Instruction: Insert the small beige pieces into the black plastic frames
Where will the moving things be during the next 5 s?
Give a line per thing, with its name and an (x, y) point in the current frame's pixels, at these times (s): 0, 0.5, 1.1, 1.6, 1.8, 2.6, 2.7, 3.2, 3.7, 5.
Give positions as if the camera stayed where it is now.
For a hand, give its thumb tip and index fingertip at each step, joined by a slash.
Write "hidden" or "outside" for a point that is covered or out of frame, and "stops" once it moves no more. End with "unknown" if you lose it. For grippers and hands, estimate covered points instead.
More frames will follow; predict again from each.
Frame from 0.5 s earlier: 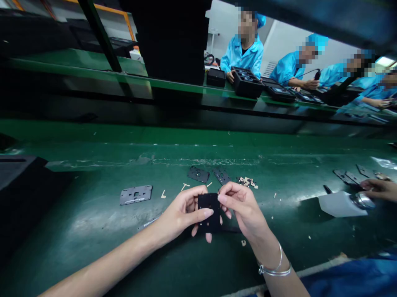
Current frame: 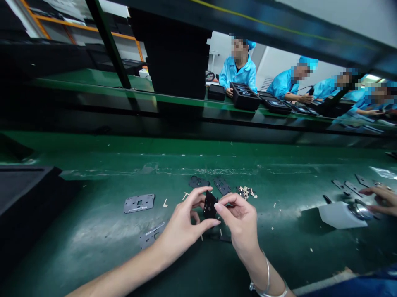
black plastic frame: (210, 209) (213, 209) (208, 211) (208, 210) (210, 211) (207, 220) (207, 220) (210, 212) (206, 208) (204, 214)
left hand: (218, 218)/(212, 191) (219, 226)/(222, 192) (212, 222)/(221, 190) (205, 216)/(222, 188) (199, 208)/(222, 188) (206, 227)/(211, 189) (204, 228)/(208, 188) (194, 220)/(209, 191) (193, 217)/(206, 191) (206, 221)/(216, 190)
right hand: (217, 206)/(219, 208) (213, 213)/(215, 212) (214, 220)/(218, 216) (214, 220)/(217, 216) (213, 216)/(216, 215) (220, 219)/(220, 215) (219, 220)/(220, 214) (216, 210)/(220, 211) (216, 207)/(212, 210) (224, 207)/(218, 206)

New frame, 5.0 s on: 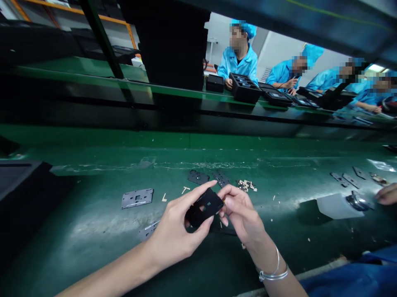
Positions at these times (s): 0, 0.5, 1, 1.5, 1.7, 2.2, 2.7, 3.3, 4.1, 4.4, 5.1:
black plastic frame: (204, 208) (203, 211) (205, 212) (213, 212) (214, 215) (209, 218) (214, 215) (214, 220) (216, 207) (210, 218) (178, 216)
left hand: (207, 214)/(217, 183) (207, 214)/(218, 186) (207, 217)/(218, 188) (202, 215)/(221, 192) (201, 216)/(224, 194) (208, 223)/(222, 189) (216, 219)/(223, 185) (216, 213)/(231, 189) (218, 211)/(228, 187) (208, 198)/(227, 186) (204, 196)/(221, 198)
right hand: (225, 200)/(219, 199) (222, 204)/(224, 206) (225, 210)/(225, 208) (223, 213)/(226, 209) (222, 215)/(225, 212) (224, 205)/(225, 210) (226, 195)/(225, 207) (225, 207)/(221, 207) (227, 199)/(225, 203) (235, 197)/(231, 193) (215, 206)/(208, 206)

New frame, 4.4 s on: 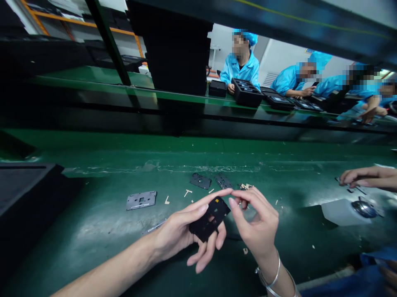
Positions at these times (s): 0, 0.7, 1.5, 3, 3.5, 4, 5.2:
black plastic frame: (210, 219) (180, 217) (192, 215) (212, 195) (189, 141) (169, 95) hidden
dark grey plastic frame: hidden hidden hidden hidden hidden (206, 129) (185, 241)
left hand: (209, 201)/(227, 190) (205, 199)/(222, 202) (208, 199)/(214, 215) (212, 201)/(219, 203) (113, 127)/(131, 119) (75, 117)/(96, 108) (186, 183)/(195, 182)
right hand: (235, 201)/(231, 197) (216, 209)/(209, 209) (216, 202)/(213, 196) (225, 175)/(224, 178) (230, 134)/(234, 131) (200, 132)/(204, 125) (227, 202)/(225, 205)

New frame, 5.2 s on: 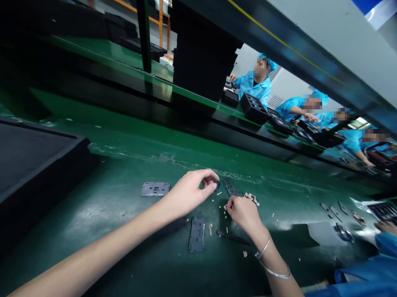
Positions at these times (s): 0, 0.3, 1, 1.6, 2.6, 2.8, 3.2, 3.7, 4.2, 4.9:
left hand: (216, 183)/(220, 184) (214, 199)/(216, 197) (210, 203)/(213, 207) (213, 203)/(216, 208) (220, 197)/(221, 207) (219, 198)/(220, 209) (217, 199)/(219, 207) (218, 200)/(219, 209) (224, 195)/(223, 204) (220, 201)/(222, 207)
right hand: (232, 207)/(229, 210) (233, 207)/(231, 208) (229, 207)/(227, 210) (229, 204)/(227, 209) (226, 204)/(221, 201) (225, 205)/(220, 202) (224, 206)/(219, 201) (227, 202)/(222, 201) stops

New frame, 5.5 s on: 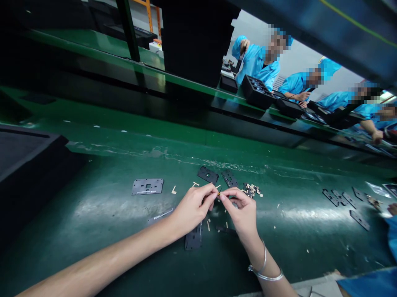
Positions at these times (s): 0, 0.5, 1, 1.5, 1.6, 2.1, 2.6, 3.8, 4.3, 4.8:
black plastic frame: (39, 98) (39, 98) (39, 98) (39, 98) (39, 98) (39, 98) (39, 98) (88, 97) (112, 99) (144, 102)
small beige and black piece: (219, 195) (219, 195) (225, 191) (224, 192) (222, 193) (221, 197) (228, 191) hidden hidden hidden
left hand: (217, 194)/(217, 204) (216, 195)/(217, 204) (214, 197)/(221, 200) (223, 194)/(220, 202) (223, 195)/(220, 204) (223, 197)/(221, 205) (220, 196)/(220, 201) (102, 107)/(78, 98) (109, 108)/(91, 102) (150, 115)/(147, 116)
right hand: (221, 196)/(220, 198) (221, 196)/(220, 198) (229, 194)/(226, 194) (227, 195)/(225, 195) (225, 195)/(224, 196) (223, 197)/(224, 200) (228, 194)/(229, 194) unknown

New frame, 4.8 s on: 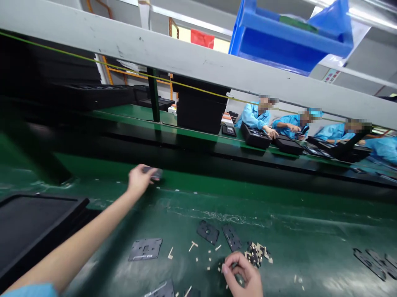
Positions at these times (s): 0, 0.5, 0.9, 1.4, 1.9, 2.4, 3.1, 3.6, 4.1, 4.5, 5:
black plastic frame: (153, 173) (208, 271) (207, 278) (210, 280) (210, 282) (210, 283) (210, 284) (211, 283) (212, 286) (214, 290) (211, 280)
small beige and black piece: hidden (225, 272) (230, 262) (226, 267) (224, 267) (224, 268) (224, 267) (223, 266) (223, 266) (225, 273) hidden
left hand: (157, 173)/(155, 173) (217, 263)/(215, 269) (216, 274)/(216, 267) (213, 283)/(218, 267) (214, 285)/(218, 272) (214, 285)/(218, 271) (214, 286)/(219, 275) (214, 281)/(218, 270) (216, 283)/(219, 279) (218, 288)/(219, 286) (218, 296)/(215, 252)

